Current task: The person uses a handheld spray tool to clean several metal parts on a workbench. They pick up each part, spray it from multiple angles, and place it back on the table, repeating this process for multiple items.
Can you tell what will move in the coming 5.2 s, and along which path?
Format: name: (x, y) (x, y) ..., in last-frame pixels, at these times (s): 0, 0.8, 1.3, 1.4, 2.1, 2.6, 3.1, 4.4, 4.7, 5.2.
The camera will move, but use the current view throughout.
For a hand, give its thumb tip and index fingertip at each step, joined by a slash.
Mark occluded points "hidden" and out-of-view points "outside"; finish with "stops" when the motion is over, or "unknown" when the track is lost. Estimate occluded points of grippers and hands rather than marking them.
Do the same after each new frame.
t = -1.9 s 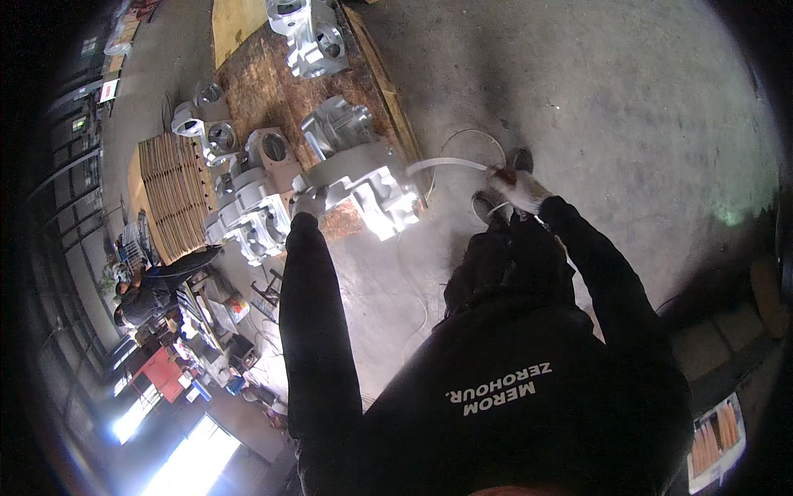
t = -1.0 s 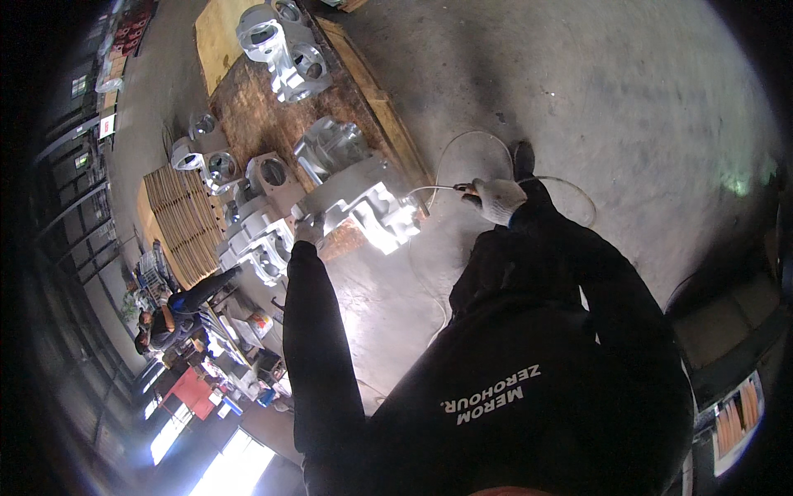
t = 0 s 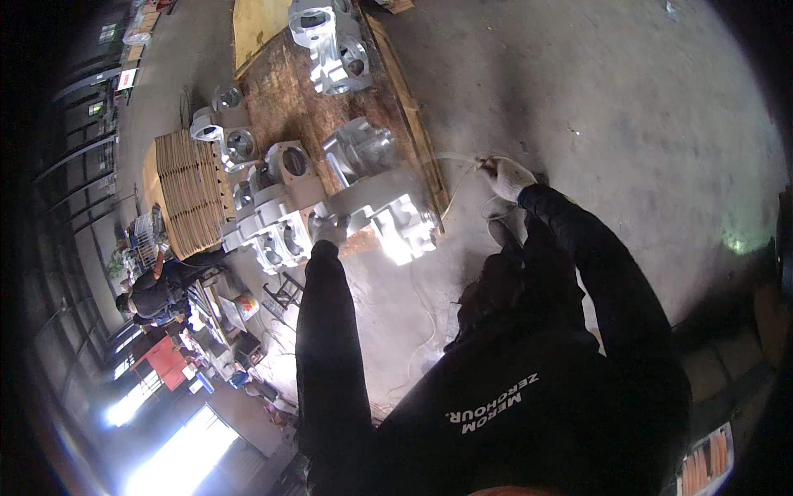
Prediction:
orange air blow gun with long nozzle: (487, 165) (476, 164) (456, 131) (441, 129) (441, 115) (478, 105) (464, 103) (471, 135) (456, 160) (460, 155)
left hand: (348, 214)/(332, 214) (352, 226)/(321, 225) (343, 235)/(320, 229) (339, 239)/(316, 232) (354, 222)/(320, 216) (358, 221)/(323, 226) (356, 226)/(365, 226) (334, 210)/(316, 196) (362, 217)/(318, 199) (364, 215)/(321, 196)
right hand: (484, 170)/(485, 167) (464, 167)/(472, 183) (451, 138)/(454, 134) (438, 136)/(445, 131) (438, 122)/(442, 115) (472, 107)/(478, 113) (456, 115)/(467, 121) (458, 127)/(466, 137) (452, 160)/(466, 175) (450, 159)/(462, 174)

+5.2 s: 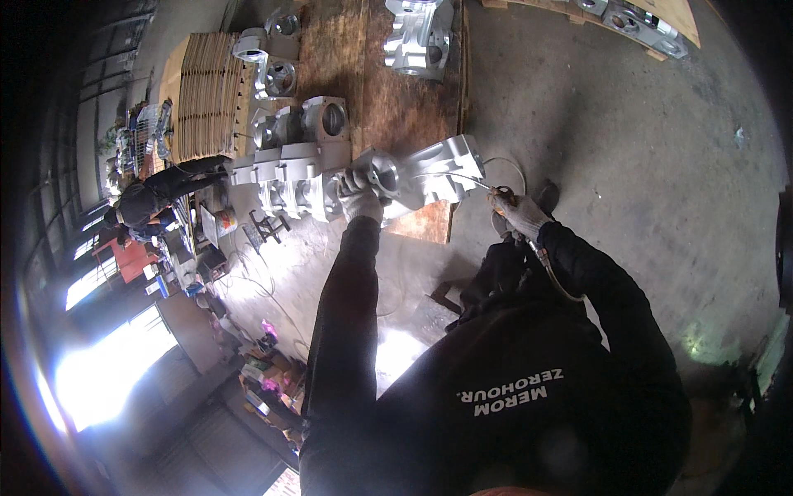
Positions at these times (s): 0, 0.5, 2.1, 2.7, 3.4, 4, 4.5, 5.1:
orange air blow gun with long nozzle: (502, 196) (501, 201) (493, 197) (510, 177) (482, 154) (491, 186) (488, 174) (527, 161)
left hand: (387, 202)/(354, 169) (377, 187)/(354, 167) (391, 197)/(357, 163) (389, 196)/(361, 166) (392, 197)/(362, 165) (388, 198)/(363, 167) (390, 197)/(363, 167) (390, 188)/(361, 163)
right hand: (493, 197)/(495, 211) (493, 206)/(494, 208) (484, 202)/(491, 217) (499, 178)/(503, 193) (463, 156)/(476, 173) (485, 184)/(490, 204) (474, 178)/(481, 192) (514, 179)/(518, 175)

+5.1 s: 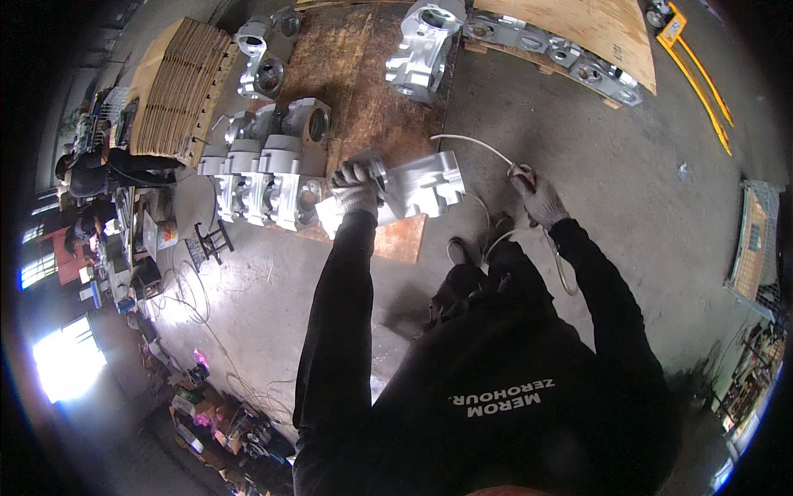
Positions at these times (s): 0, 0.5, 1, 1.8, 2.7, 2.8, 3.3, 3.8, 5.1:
silver cast metal housing: (394, 190) (396, 190) (397, 188) (399, 186) (398, 189) (399, 189) (399, 189) (398, 191) (373, 200)
orange air blow gun with long nozzle: (523, 175) (536, 173) (498, 172) (559, 186) (546, 195) (558, 194) (535, 199) (537, 194) (542, 194)
left hand: (376, 196)/(354, 165) (379, 198)/(357, 162) (373, 210)/(346, 173) (380, 197)/(349, 163) (372, 203)/(342, 168) (371, 205)/(341, 169) (372, 206)/(339, 172) (374, 204)/(334, 176) (312, 177)/(332, 178)
right hand: (511, 189)/(512, 187) (529, 187)/(536, 184) (500, 174)/(498, 171) (555, 185)/(555, 192) (542, 190)/(545, 206) (548, 197)/(552, 211) (527, 198)/(531, 210) (530, 197)/(530, 205) (543, 204)/(539, 201)

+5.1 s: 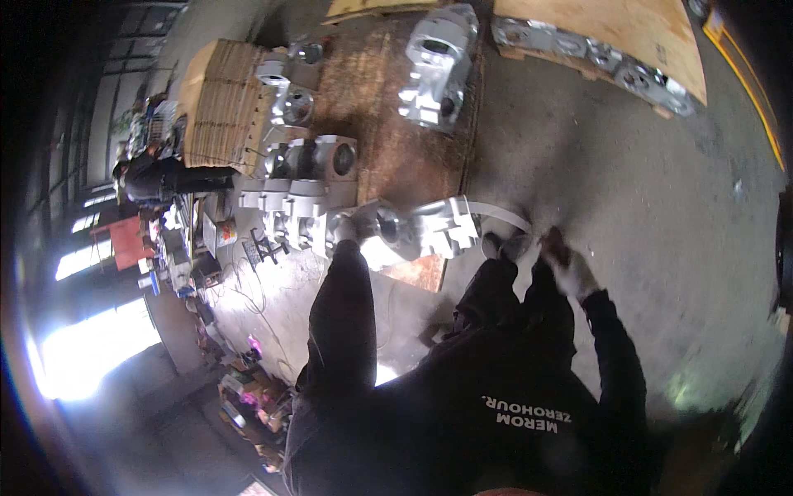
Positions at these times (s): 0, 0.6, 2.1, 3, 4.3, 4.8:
silver cast metal housing: (401, 232) (421, 229) (401, 225) (412, 242) stops
orange air blow gun with long nozzle: (551, 243) (545, 230) (388, 168) (410, 283) (526, 273) (520, 342)
left hand: (343, 211)/(363, 210) (383, 216)/(387, 226) (456, 263)/(438, 251) (479, 366)/(467, 363) (465, 382)/(462, 375) (413, 365)/(411, 355)
right hand: (549, 255)/(549, 249) (538, 236)/(543, 221) (386, 178)/(384, 156) (411, 281)/(412, 273) (507, 284)/(519, 274) (507, 342)/(512, 350)

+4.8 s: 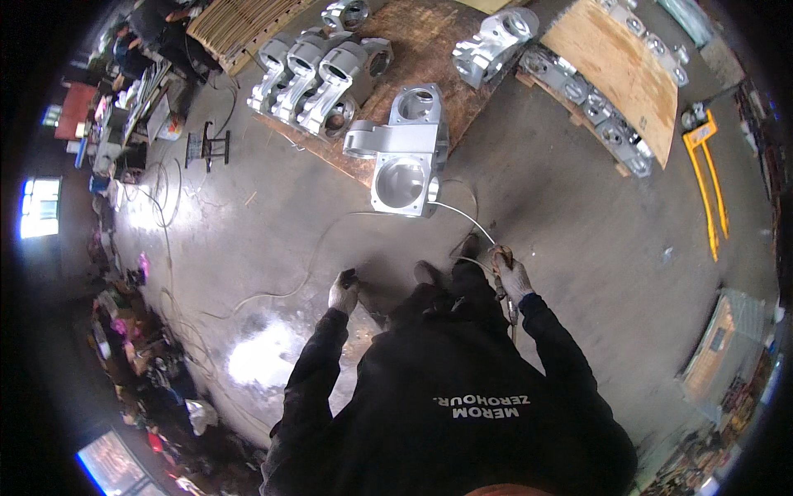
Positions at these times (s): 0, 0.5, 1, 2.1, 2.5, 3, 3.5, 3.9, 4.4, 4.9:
orange air blow gun with long nozzle: (503, 255) (490, 251) (472, 250) (483, 266) (481, 263) (495, 257) (492, 247) (496, 237) (487, 233) (499, 229)
left hand: (349, 288)/(348, 276) (344, 307)/(343, 300) (366, 268)/(365, 256) (351, 261)/(352, 253) (353, 256)/(353, 247) (355, 261)/(354, 251) (358, 265)/(357, 254) (369, 255)/(369, 243) (365, 271)/(362, 262) (368, 249)/(368, 239)
right hand: (491, 251)/(489, 268) (486, 251)/(481, 266) (468, 250)/(463, 256) (473, 262)/(468, 274) (475, 261)/(469, 267) (492, 254)/(483, 264) (481, 243)/(481, 260) (492, 236)/(485, 245) (479, 231)/(474, 239) (492, 226)/(486, 238)

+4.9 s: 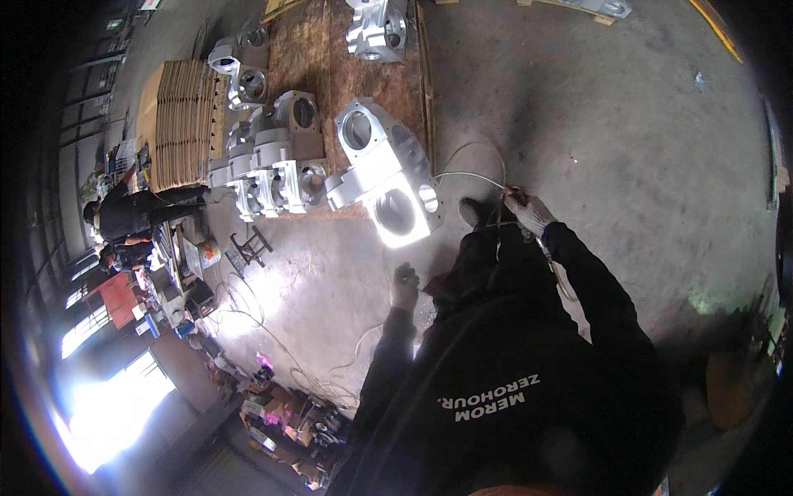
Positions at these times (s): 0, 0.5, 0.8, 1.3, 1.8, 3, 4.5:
orange air blow gun with long nozzle: (515, 196) (500, 191) (504, 189) (512, 192) (512, 196) (526, 174) (506, 141)
left hand: (413, 275)/(408, 264) (407, 281)/(403, 270) (404, 279)/(401, 271) (403, 263)/(400, 256) (412, 256)/(408, 249) (430, 265)/(413, 257) (420, 262)/(411, 252)
right hand: (505, 199)/(509, 211) (492, 191)/(502, 205) (494, 188)/(506, 204) (502, 193)/(512, 212) (502, 197)/(508, 212) (518, 195)/(522, 192) (498, 145)/(501, 156)

